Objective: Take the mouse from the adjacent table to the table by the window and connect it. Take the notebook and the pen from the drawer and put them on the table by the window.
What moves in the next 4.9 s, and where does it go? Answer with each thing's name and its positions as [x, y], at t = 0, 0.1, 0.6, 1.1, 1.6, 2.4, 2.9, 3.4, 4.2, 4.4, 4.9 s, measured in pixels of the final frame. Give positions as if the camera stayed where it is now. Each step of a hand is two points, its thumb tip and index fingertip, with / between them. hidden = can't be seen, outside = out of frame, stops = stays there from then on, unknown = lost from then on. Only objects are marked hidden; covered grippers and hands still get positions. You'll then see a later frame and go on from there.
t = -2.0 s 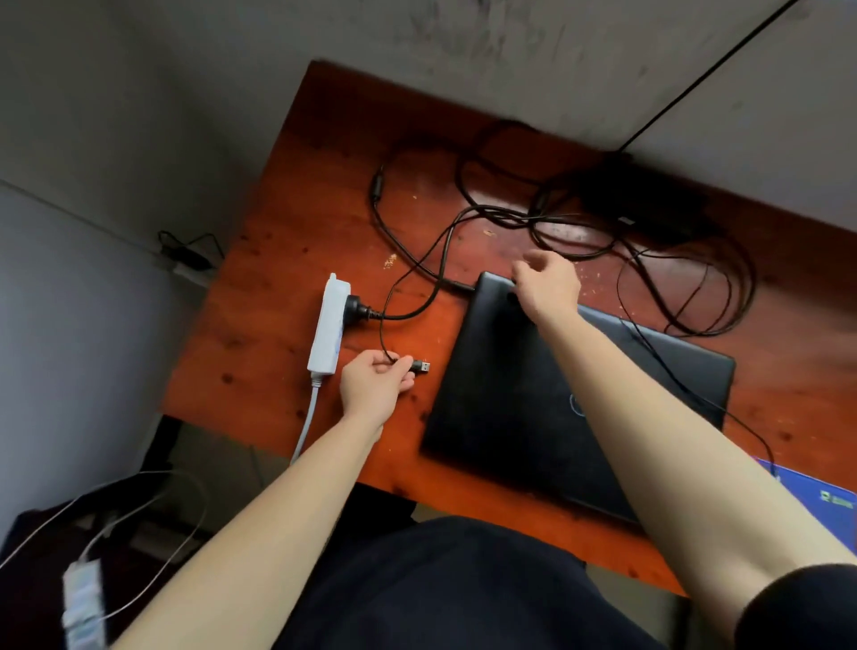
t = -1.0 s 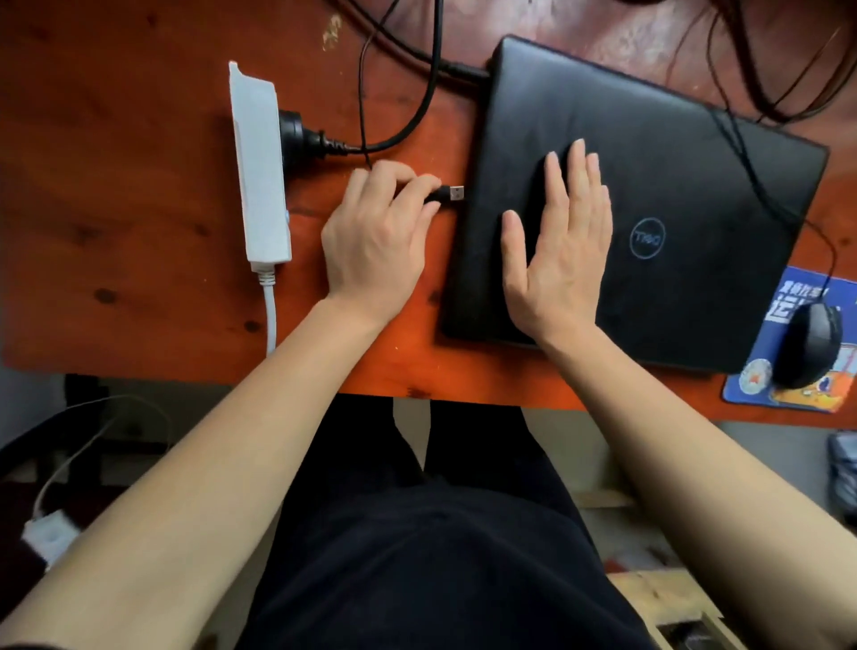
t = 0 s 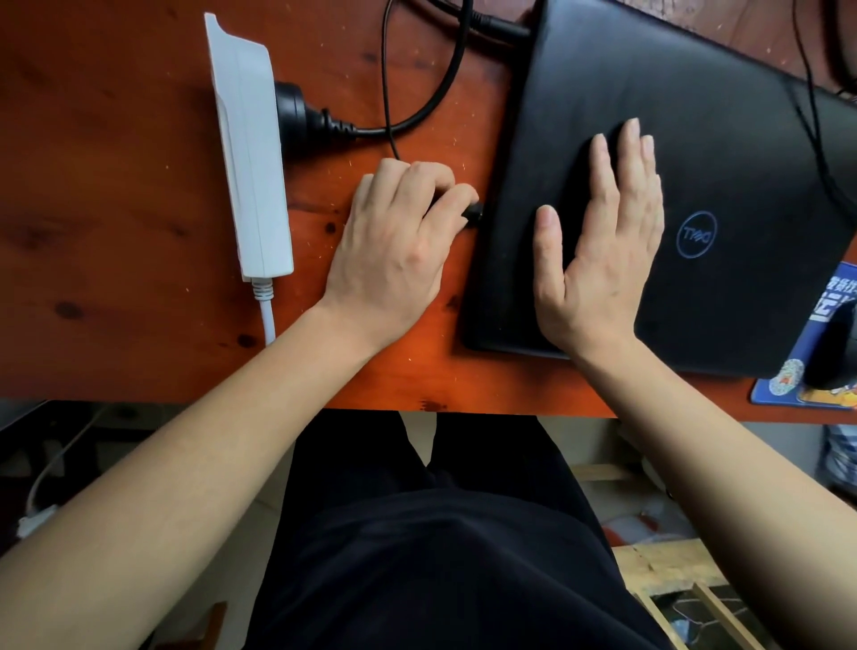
left hand: [449, 204]/[455, 191] [452, 203]/[457, 190] [456, 210]/[449, 190] [452, 212]/[451, 192] [466, 205]/[466, 185] [470, 211]/[474, 155] [444, 162]/[418, 117] [404, 481]/[241, 418] unknown
right hand: [556, 204]/[612, 143] [556, 204]/[611, 143] [555, 204]/[611, 143] [554, 202]/[611, 140] [555, 204]/[611, 141] [554, 203]/[611, 139] [555, 210]/[612, 140] [621, 321]/[639, 207] unknown

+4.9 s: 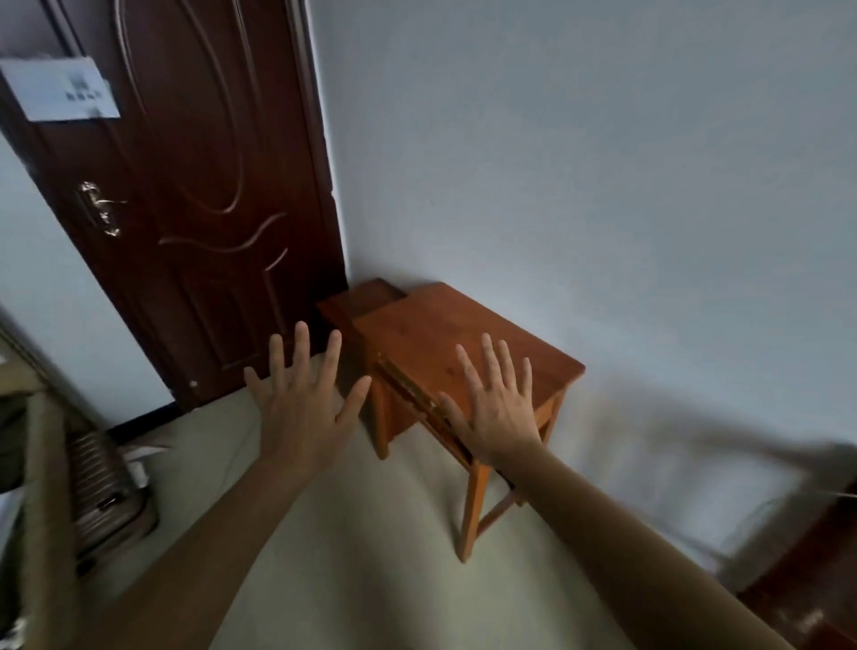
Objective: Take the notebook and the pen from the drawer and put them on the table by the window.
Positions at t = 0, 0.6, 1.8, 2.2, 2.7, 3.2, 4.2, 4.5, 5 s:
wooden drawer: hidden hidden [339, 344] [339, 344] [339, 344] [339, 344] [336, 337] [332, 333] [320, 339]
left hand: [363, 379]/[333, 337] [225, 236]/[202, 213] [258, 192]/[255, 176] [307, 183]/[313, 173] [334, 230]/[341, 225] [320, 310]/[319, 302] [322, 330]/[327, 325] [315, 329]/[318, 321] [290, 341]/[300, 339]
right hand: [440, 390]/[461, 344] [291, 246]/[309, 221] [292, 196]/[321, 191] [329, 197]/[361, 197] [339, 251]/[363, 252] [337, 347]/[349, 357] [347, 352]/[370, 361] [337, 364]/[361, 364] [318, 375]/[336, 388]

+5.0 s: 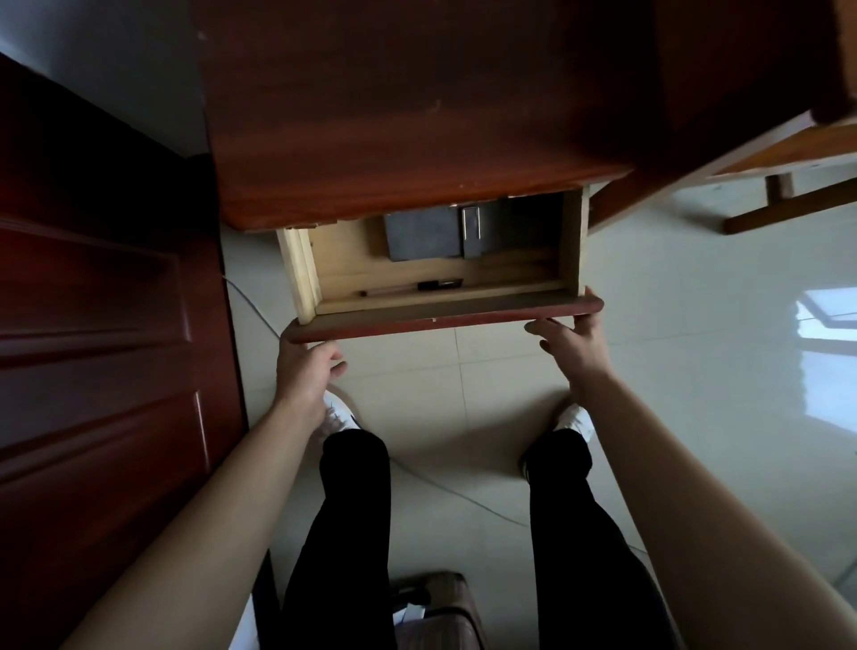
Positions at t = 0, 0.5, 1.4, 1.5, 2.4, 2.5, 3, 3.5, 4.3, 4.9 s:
gray ring-bound notebook: [453, 230] [453, 230] [448, 245] [448, 245] [443, 258] [444, 276] [420, 220] [419, 163] stops
pen with black cap: [415, 287] [415, 287] [415, 287] [415, 287] [415, 287] [415, 287] [415, 287] [415, 287] [410, 292] [553, 291]
left hand: [336, 354]/[327, 323] [330, 317]/[301, 297] [392, 224]/[387, 241] [400, 222]/[384, 240] [398, 276]/[383, 271] [396, 307]/[383, 291] [346, 276]/[333, 260] [339, 230]/[306, 173] [359, 358]/[356, 327] [351, 331]/[290, 328]
right hand: [528, 328]/[562, 294] [574, 305]/[610, 268] [514, 267]/[521, 252] [515, 267]/[521, 252] [504, 266]/[500, 261] [507, 297]/[502, 283] [499, 287]/[505, 276] [474, 254]/[504, 225] [411, 290]/[429, 280] [533, 308]/[527, 323]

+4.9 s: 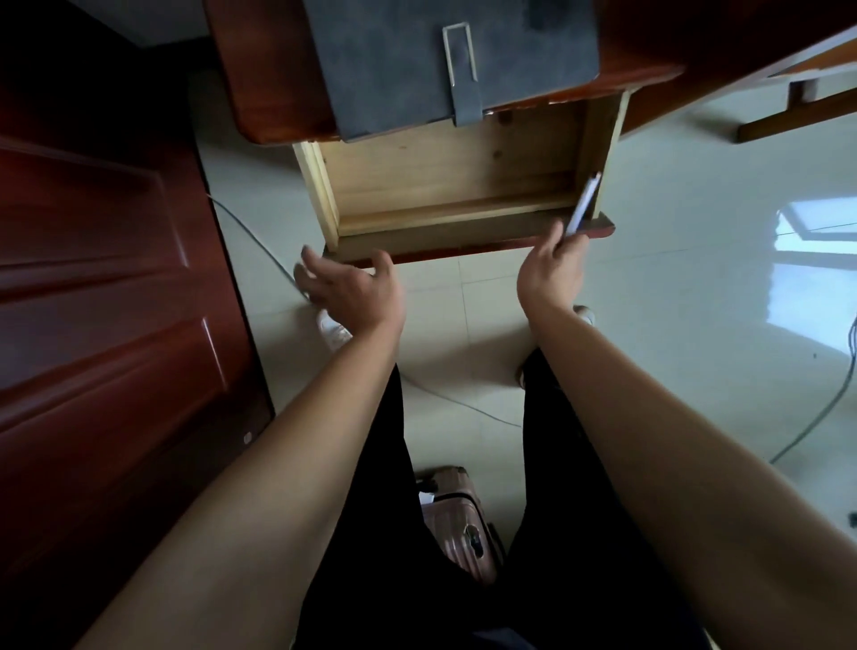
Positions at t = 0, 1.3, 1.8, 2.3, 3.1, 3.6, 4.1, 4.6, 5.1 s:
wooden drawer: [462, 198] [446, 141] [446, 141] hidden hidden hidden hidden hidden hidden
gray ring-bound notebook: [453, 47] outside [482, 31] [539, 95] [749, 252] outside outside outside outside
pen with black cap: [581, 208] [581, 78] [615, 115] [747, 162] outside hidden hidden hidden hidden
left hand: [375, 253]/[312, 251] [358, 109]/[373, 134] [337, 125]/[254, 111] [472, 39]/[424, 34] [820, 158]/[794, 139] unknown
right hand: [560, 226]/[550, 241] [507, 56]/[507, 116] [520, 105]/[557, 139] [582, 130]/[567, 142] outside outside outside outside outside

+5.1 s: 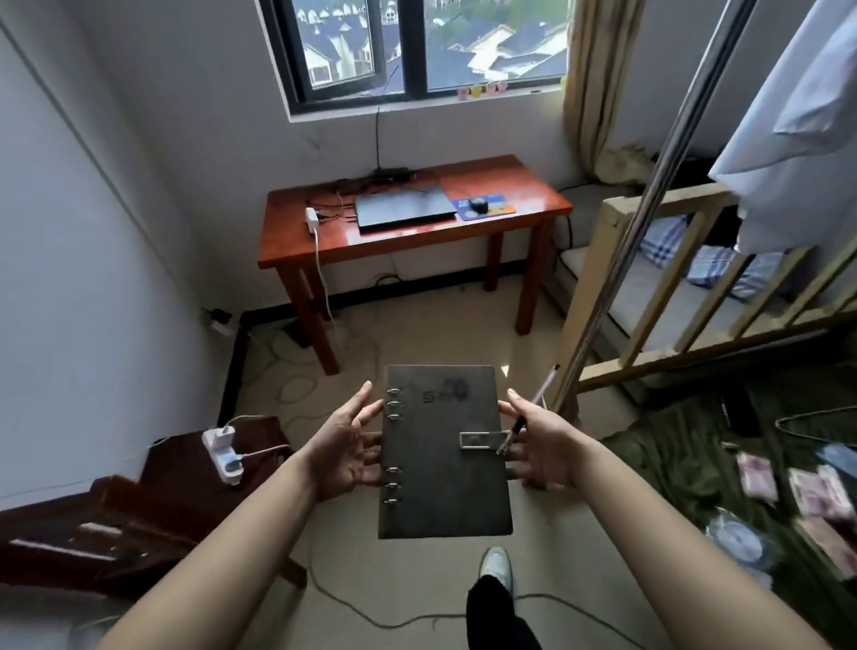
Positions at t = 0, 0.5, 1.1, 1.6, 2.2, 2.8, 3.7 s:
gray ring-bound notebook: [443, 449] [454, 271] [449, 176] [481, 159] [487, 161] stops
pen with black cap: [528, 409] [506, 246] [490, 160] [512, 150] [508, 153] [513, 164] [471, 177]
left hand: [377, 388]/[392, 401] [403, 228]/[415, 252] [422, 144]/[431, 163] [460, 133]/[463, 149] [468, 144]/[475, 157] [470, 153]/[476, 167] [446, 188]/[436, 189]
right hand: [506, 392]/[484, 407] [491, 234]/[478, 251] [474, 161]/[469, 172] [500, 149]/[495, 158] [500, 152]/[497, 159] [503, 160]/[505, 174] [470, 175]/[470, 180]

